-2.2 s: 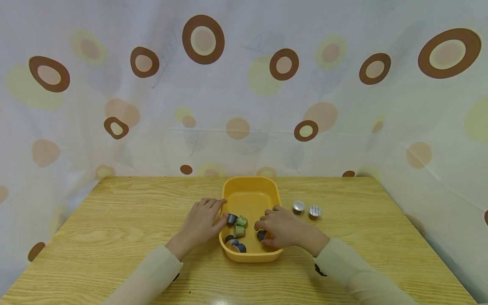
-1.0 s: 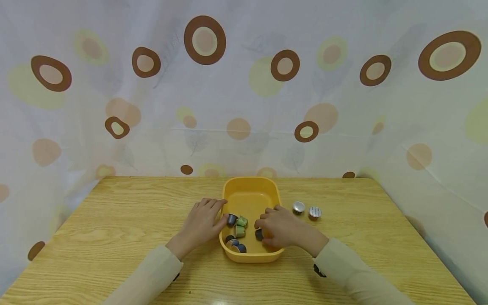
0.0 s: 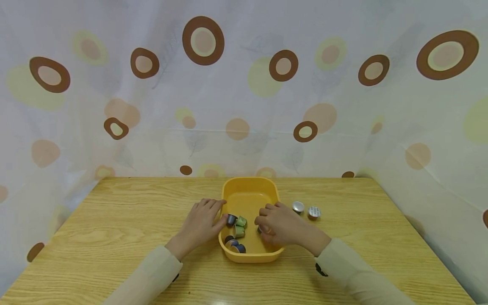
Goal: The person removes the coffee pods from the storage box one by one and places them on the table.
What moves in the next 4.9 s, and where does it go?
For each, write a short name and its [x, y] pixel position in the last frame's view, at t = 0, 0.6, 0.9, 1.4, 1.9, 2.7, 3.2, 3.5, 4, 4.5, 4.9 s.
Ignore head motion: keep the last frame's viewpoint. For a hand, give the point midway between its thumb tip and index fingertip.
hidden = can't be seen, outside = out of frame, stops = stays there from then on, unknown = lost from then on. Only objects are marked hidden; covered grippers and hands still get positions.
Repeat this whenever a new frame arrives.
black coffee pod: [262, 230] [267, 222] [272, 216] [283, 211] [293, 214] [300, 221] stops
right hand: [265, 227] [267, 219] [271, 214] [281, 207] [292, 210] [297, 218] stops

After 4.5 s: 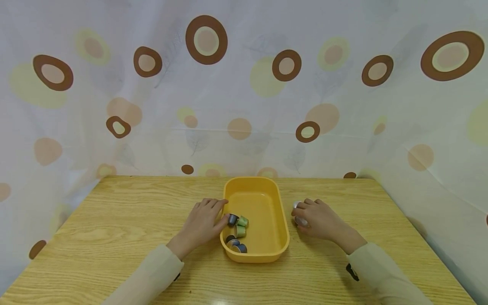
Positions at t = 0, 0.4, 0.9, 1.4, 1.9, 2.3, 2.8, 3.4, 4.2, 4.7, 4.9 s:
right hand: [299, 220] [298, 219] [294, 212] [286, 206] [272, 209] [263, 212] [256, 216] [250, 215] [247, 219] [251, 220] [251, 221]

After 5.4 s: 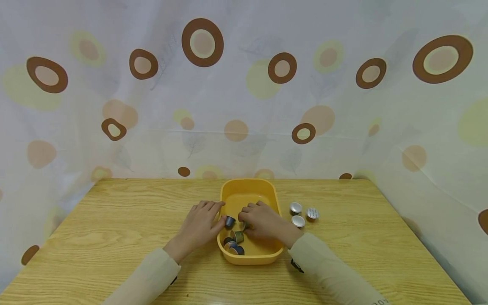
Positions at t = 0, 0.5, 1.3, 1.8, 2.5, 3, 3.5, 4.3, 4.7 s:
green coffee pod: [243, 225] [245, 224] [252, 219] [260, 214] [274, 207] [287, 207] [300, 212] [313, 221] [314, 225]
right hand: [248, 224] [248, 221] [255, 216] [261, 211] [275, 205] [287, 205] [300, 210] [311, 220] [313, 223]

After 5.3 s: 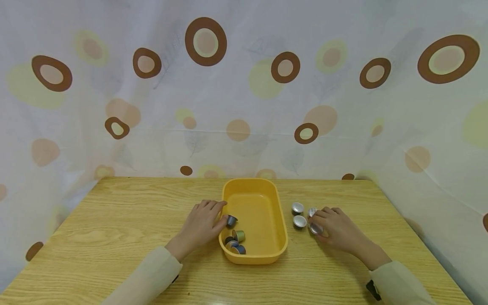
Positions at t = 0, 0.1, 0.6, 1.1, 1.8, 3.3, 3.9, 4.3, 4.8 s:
right hand: [315, 227] [315, 227] [314, 227] [314, 226] [307, 218] [258, 222] [248, 228] [243, 232] [240, 234]

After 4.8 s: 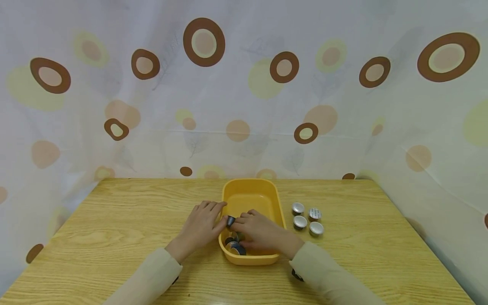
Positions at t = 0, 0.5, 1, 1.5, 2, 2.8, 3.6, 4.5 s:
green coffee pod: [239, 237] [239, 237] [238, 237] [239, 238] [242, 234] [250, 226] [264, 212] [295, 208]
right hand: [240, 235] [240, 236] [240, 235] [240, 234] [243, 230] [253, 223] [265, 210] [295, 206]

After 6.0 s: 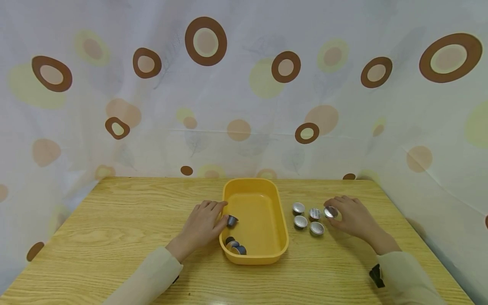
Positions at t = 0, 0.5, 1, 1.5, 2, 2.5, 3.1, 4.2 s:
right hand: [328, 212] [329, 214] [329, 214] [329, 214] [328, 209] [317, 207] [299, 209] [263, 224]

